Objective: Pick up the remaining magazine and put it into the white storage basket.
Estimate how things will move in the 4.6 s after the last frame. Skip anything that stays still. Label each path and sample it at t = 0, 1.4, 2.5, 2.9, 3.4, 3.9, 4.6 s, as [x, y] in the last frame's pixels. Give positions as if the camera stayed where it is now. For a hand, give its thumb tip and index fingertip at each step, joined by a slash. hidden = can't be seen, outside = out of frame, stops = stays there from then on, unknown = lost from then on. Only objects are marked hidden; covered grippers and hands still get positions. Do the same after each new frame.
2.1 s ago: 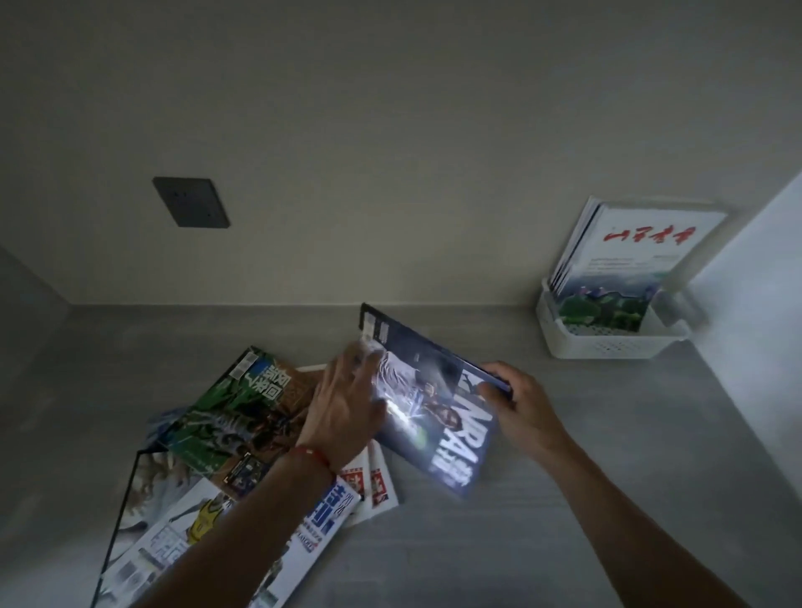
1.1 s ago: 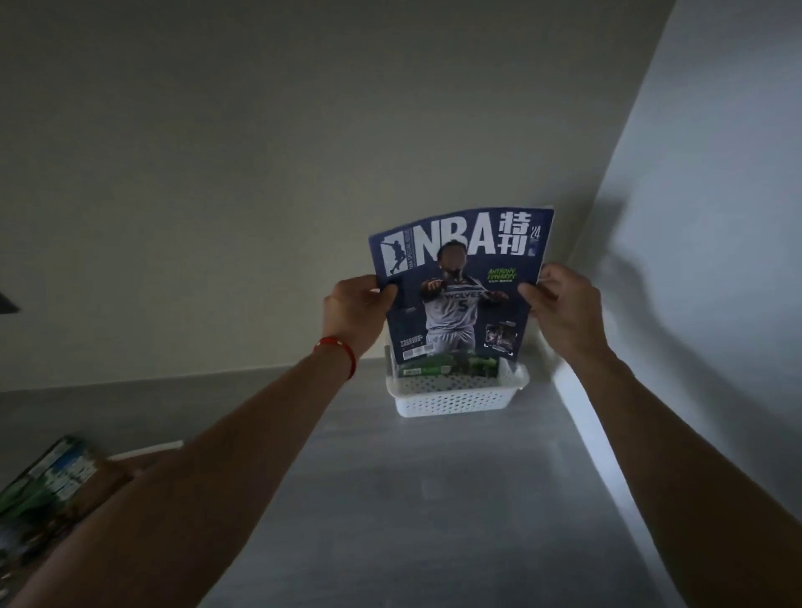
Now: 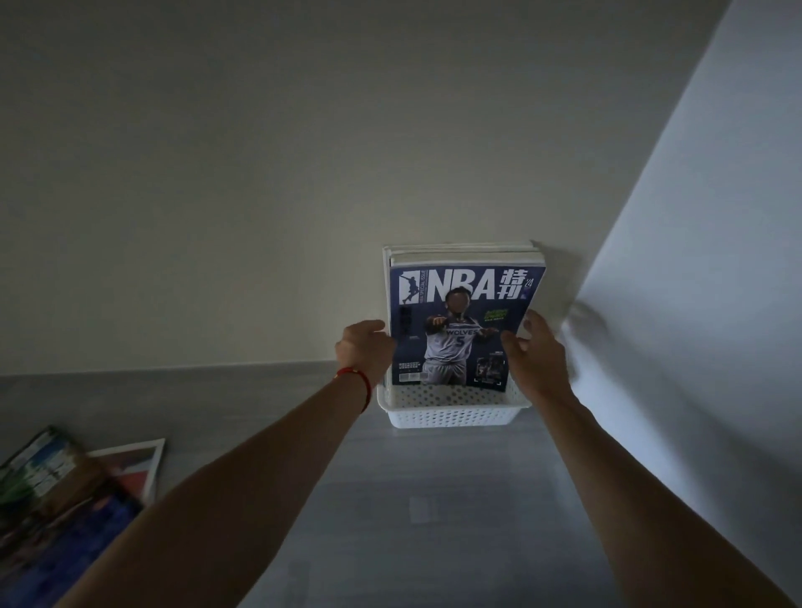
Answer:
green and blue NBA magazine: [56, 514] [91, 562] [338, 479] [451, 336] [466, 326] [459, 328] [442, 329]
left hand: [384, 340]/[394, 333] outside [239, 461]/[261, 444] [349, 349]/[359, 335] [404, 323]/[398, 325] [396, 344]/[386, 324] outside
right hand: [506, 332]/[514, 315] [129, 585]/[154, 584] [398, 526]/[398, 508] [535, 337]/[539, 342] [529, 322]/[532, 334] [520, 344]/[528, 319] [140, 601]/[136, 598]

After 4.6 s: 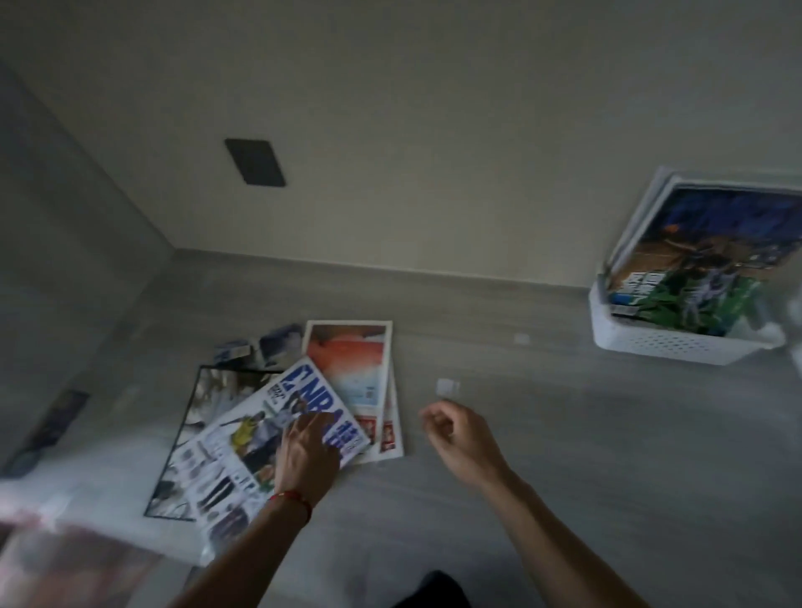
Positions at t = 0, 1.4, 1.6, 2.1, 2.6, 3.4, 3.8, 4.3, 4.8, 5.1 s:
white NBA magazine: [261, 449] [535, 381] [648, 338] [763, 230] [717, 257] [746, 209] stops
black-bordered magazine with woman on cover: [203, 414] [203, 414] [203, 414] [203, 414] [203, 414] [203, 414] [203, 414] [243, 442] [313, 417] [434, 405]
left hand: [330, 453]/[335, 420] [478, 350]/[488, 343] [564, 317]/[567, 323] [661, 244]/[691, 232] [639, 255]/[633, 256] [462, 406]/[476, 379] [281, 453]/[285, 424] [223, 445]/[197, 429] [272, 411]/[260, 351] [423, 359]/[433, 358]
right hand: [427, 422]/[421, 420] [600, 419]/[595, 418] [728, 373]/[723, 364] outside [774, 276]/[767, 278] [622, 370]/[619, 346] [363, 435]/[357, 423] [259, 474]/[261, 465] [340, 422]/[329, 403] [466, 359]/[475, 346]

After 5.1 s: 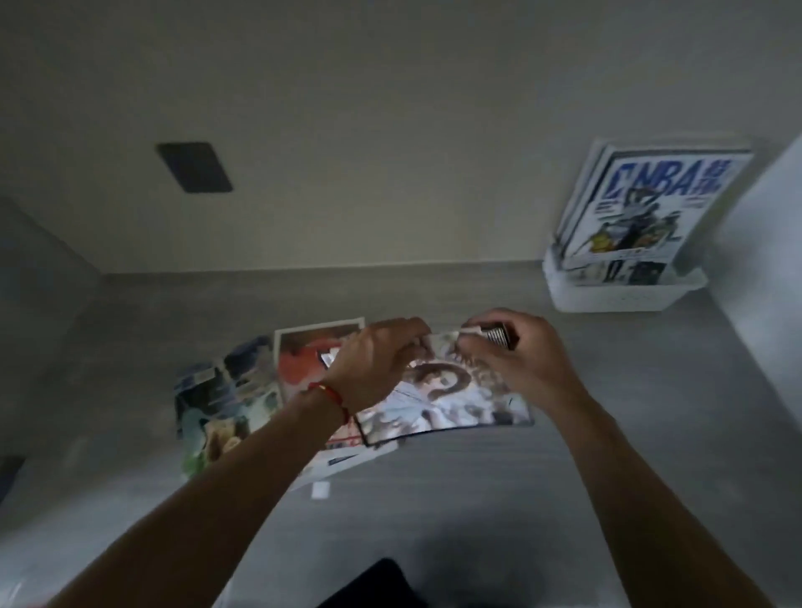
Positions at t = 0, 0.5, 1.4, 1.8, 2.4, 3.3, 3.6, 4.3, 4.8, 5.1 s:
black-bordered magazine with woman on cover: [432, 389] [628, 262] [618, 238] [626, 231] stops
magazine with pink title and girl on cover: [226, 411] [226, 411] [226, 411] [226, 411] [226, 411] [293, 402] [353, 398] [528, 337] [665, 215] [670, 200]
left hand: [418, 344]/[427, 341] [598, 250]/[612, 244] [609, 238]/[611, 234] [549, 281]/[549, 256] [308, 428]/[316, 397] [324, 446]/[339, 419] [378, 375]/[394, 366] [531, 339]/[550, 324] [613, 205]/[619, 218] [622, 186]/[624, 197]
right hand: [463, 336]/[466, 323] [719, 268]/[716, 269] [676, 248]/[673, 227] [654, 266]/[651, 247] [395, 416]/[390, 397] [383, 410]/[382, 387] [423, 396]/[412, 343] [583, 334]/[584, 315] [733, 211]/[735, 219] [731, 197]/[732, 195]

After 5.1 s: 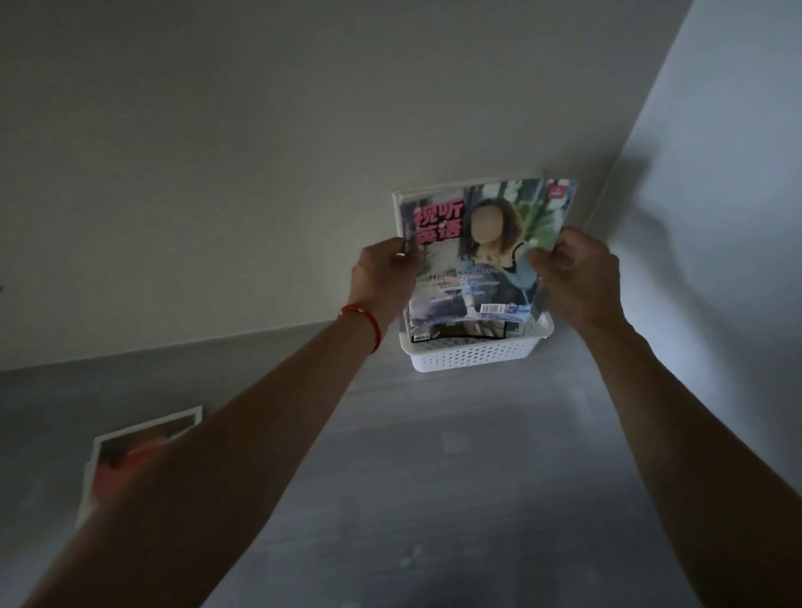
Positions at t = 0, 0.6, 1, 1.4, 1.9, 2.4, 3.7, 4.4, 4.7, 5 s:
magazine with pink title and girl on cover: [480, 256] [470, 291] [466, 282] [466, 282] [466, 282] [466, 282] hidden hidden hidden hidden
white magazine with red and blue landscape: [132, 464] [132, 464] [132, 464] [132, 464] [167, 535] [315, 446] [468, 289] [467, 282] stops
white magazine with peach landscape: [213, 548] [213, 548] [213, 548] [213, 548] [213, 548] [213, 548] [213, 548] [213, 548] [141, 524] [168, 539]
left hand: [415, 250]/[424, 261] [408, 289]/[403, 286] [275, 449]/[282, 426] [136, 565]/[119, 524] [156, 604]/[168, 550] [255, 424]/[265, 418] [394, 298]/[407, 304] [183, 547]/[223, 491] [191, 551]/[219, 494] [217, 517]/[227, 496]
right hand: [532, 251]/[536, 247] [520, 291]/[517, 279] [421, 392]/[418, 391] [181, 561]/[189, 557] [226, 551]/[234, 535] [360, 435]/[388, 401] [519, 315]/[509, 283] [277, 530]/[282, 540] [255, 582]/[239, 587] [275, 593]/[266, 582]

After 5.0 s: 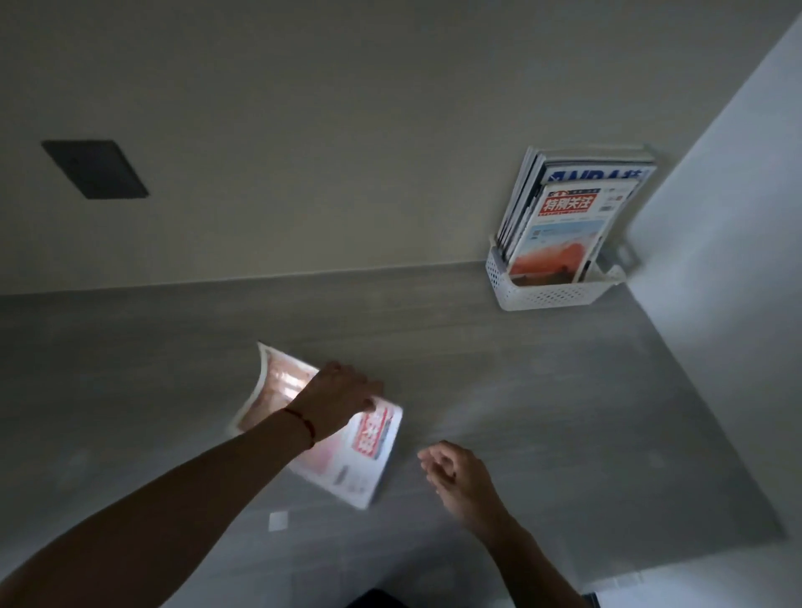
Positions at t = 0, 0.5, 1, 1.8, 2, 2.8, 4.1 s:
white magazine with peach landscape: [323, 426] [515, 328] [595, 210] [552, 238] [552, 238] [575, 281] [759, 431]
white perforated storage basket: [553, 292] [553, 292] [553, 292] [553, 292] [553, 292] [553, 342] [677, 462]
stack of white magazines with red calligraphy: [589, 154] [589, 154] [589, 154] [589, 154] [589, 154] [634, 184] outside
left hand: [369, 407]/[376, 391] [481, 283]/[487, 278] [562, 188]/[557, 188] [532, 250]/[500, 225] [534, 258]/[527, 230] [544, 287]/[546, 259] [711, 397]/[729, 375]
right hand: [429, 465]/[419, 457] [573, 343]/[570, 339] [655, 214]/[650, 214] [589, 253]/[603, 231] [578, 257]/[586, 231] [610, 296]/[635, 285] [783, 526]/outside

